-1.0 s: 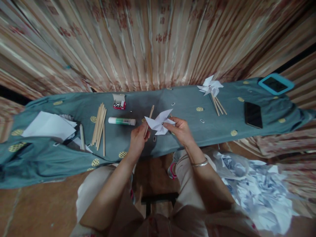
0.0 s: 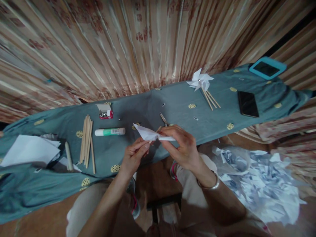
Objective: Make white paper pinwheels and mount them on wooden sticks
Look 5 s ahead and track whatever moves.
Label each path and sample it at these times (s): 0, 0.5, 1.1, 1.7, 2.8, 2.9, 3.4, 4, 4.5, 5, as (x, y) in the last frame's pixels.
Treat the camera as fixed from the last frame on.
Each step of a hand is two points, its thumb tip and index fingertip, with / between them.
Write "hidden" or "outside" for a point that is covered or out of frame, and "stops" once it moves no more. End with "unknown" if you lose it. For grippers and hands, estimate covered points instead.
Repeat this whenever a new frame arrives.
white paper pinwheel: (154, 135) (155, 134) (155, 134) (156, 128) (153, 127) (153, 127) (149, 122) (143, 122) (139, 119) (132, 115)
wooden stick: (150, 140) (149, 144) (148, 143) (148, 142) (145, 141) (145, 140) (144, 135) (138, 137) (135, 136) (132, 137)
left hand: (151, 144)/(153, 147) (152, 145)/(153, 146) (152, 145)/(153, 145) (148, 142)/(151, 139) (145, 142)/(149, 138) (145, 141)/(149, 138) (143, 139)/(147, 136) (141, 139)/(143, 138) (140, 136)/(141, 137) (136, 134)/(137, 132)
right hand: (161, 139)/(157, 138) (162, 137)/(157, 137) (161, 137)/(159, 136) (158, 130)/(160, 131) (154, 127)/(155, 127) (154, 127)/(155, 126) (149, 124)/(151, 123) (148, 122)/(149, 123) (150, 121)/(149, 124) (137, 131)/(137, 135)

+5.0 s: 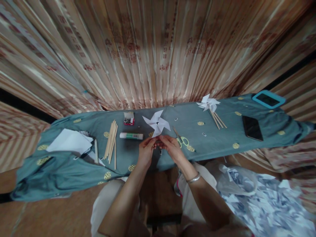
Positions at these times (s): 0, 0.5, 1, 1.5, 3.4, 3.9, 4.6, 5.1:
white paper pinwheel: (157, 123) (152, 123) (146, 120) (139, 119) hidden (202, 106) stops
wooden stick: (154, 140) (150, 142) (146, 144) (142, 145) hidden (207, 121) stops
left hand: (158, 139)/(157, 137) (154, 138)/(154, 135) (152, 136)/(149, 133) (147, 134)/(145, 133) (153, 135)/(151, 130) (154, 136)/(152, 131) (157, 148)/(155, 149) unknown
right hand: (160, 136)/(157, 140) (152, 143)/(152, 142) (150, 150)/(149, 149) (147, 153)/(146, 153) unknown

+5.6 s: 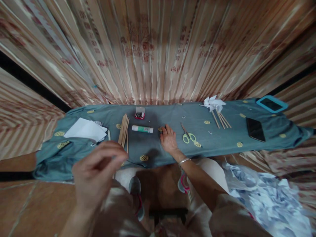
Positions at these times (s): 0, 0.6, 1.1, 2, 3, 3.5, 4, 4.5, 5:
white paper sheet: (83, 129) (83, 129) (85, 129) (85, 129) (86, 130) (148, 133) (166, 138) stops
left hand: (121, 156)/(119, 163) (103, 138)/(98, 133) (97, 137)/(96, 137) (97, 137)/(97, 137) (95, 133)/(93, 133) (136, 124)/(133, 125) (159, 128)/(155, 129) (162, 131)/(160, 132) (163, 137)/(162, 135)

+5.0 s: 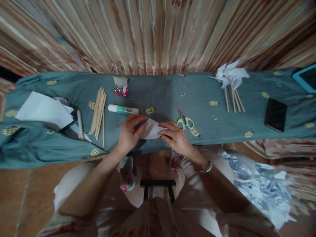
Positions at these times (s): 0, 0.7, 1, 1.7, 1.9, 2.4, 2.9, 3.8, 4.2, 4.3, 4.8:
white paper sheet: (151, 130) (151, 126) (151, 125) (151, 124) (151, 125) (152, 123) (152, 125) (152, 124) (155, 126) (156, 126) (157, 124)
left hand: (147, 124)/(148, 121) (146, 128)/(148, 127) (145, 127)/(146, 120) (152, 140)/(157, 128) (152, 140)/(156, 129) (153, 140)/(155, 129) (146, 140)/(148, 132) (143, 132)/(144, 121) (147, 130)/(152, 121) (151, 131)/(154, 124) (148, 133)/(151, 131)
right hand: (161, 135)/(156, 136) (158, 126)/(157, 127) (157, 124)/(157, 126) (157, 122)/(157, 125) (157, 122)/(157, 125) (156, 124)/(156, 122) (162, 127)/(161, 119) (161, 127)/(159, 123) (157, 132)/(156, 129) (157, 132)/(156, 129) (170, 129)/(162, 126)

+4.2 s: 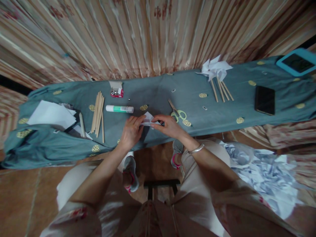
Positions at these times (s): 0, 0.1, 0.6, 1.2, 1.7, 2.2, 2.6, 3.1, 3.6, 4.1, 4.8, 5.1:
left hand: (142, 125)/(146, 117) (145, 126)/(148, 119) (143, 127)/(146, 126) (145, 131)/(146, 129) (143, 126)/(144, 129) (143, 129)/(141, 134) (149, 135)/(155, 124) (154, 142)/(154, 125) stops
right hand: (151, 125)/(150, 123) (151, 125)/(150, 123) (164, 122)/(156, 120) (158, 123)/(156, 125) (155, 121)/(156, 122) (157, 122)/(157, 124) (157, 122)/(158, 125) (156, 122)/(157, 124) (156, 122)/(157, 124) (155, 121)/(156, 123) (154, 122)/(156, 123) (153, 124)/(155, 122)

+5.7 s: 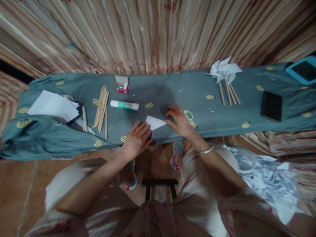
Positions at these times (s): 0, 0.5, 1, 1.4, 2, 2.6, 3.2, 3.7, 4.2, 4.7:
white paper sheet: (155, 123) (153, 124) (152, 124) (153, 123) (158, 114) (151, 100) (155, 105) (148, 105) (145, 105) (127, 93)
green-handled scissors: (182, 112) (182, 112) (182, 112) (180, 112) (178, 109) (169, 100) (168, 97) (166, 95) (161, 101) (154, 109)
left hand: (151, 139)/(153, 132) (148, 139)/(150, 134) (141, 137)/(144, 134) (149, 127)/(146, 116) (153, 115)/(152, 116) (149, 99)/(146, 100) (147, 101)/(151, 105) (150, 112)/(143, 99) (146, 110)/(140, 96) (131, 100)/(129, 93)
right hand: (166, 121)/(165, 118) (160, 123)/(163, 117) (170, 116)/(171, 111) (181, 112)/(183, 111) (180, 113)/(181, 111) (171, 99)/(166, 101) (163, 98)/(166, 98) (167, 93)/(161, 97) (153, 107)/(159, 102) (154, 111)/(151, 111)

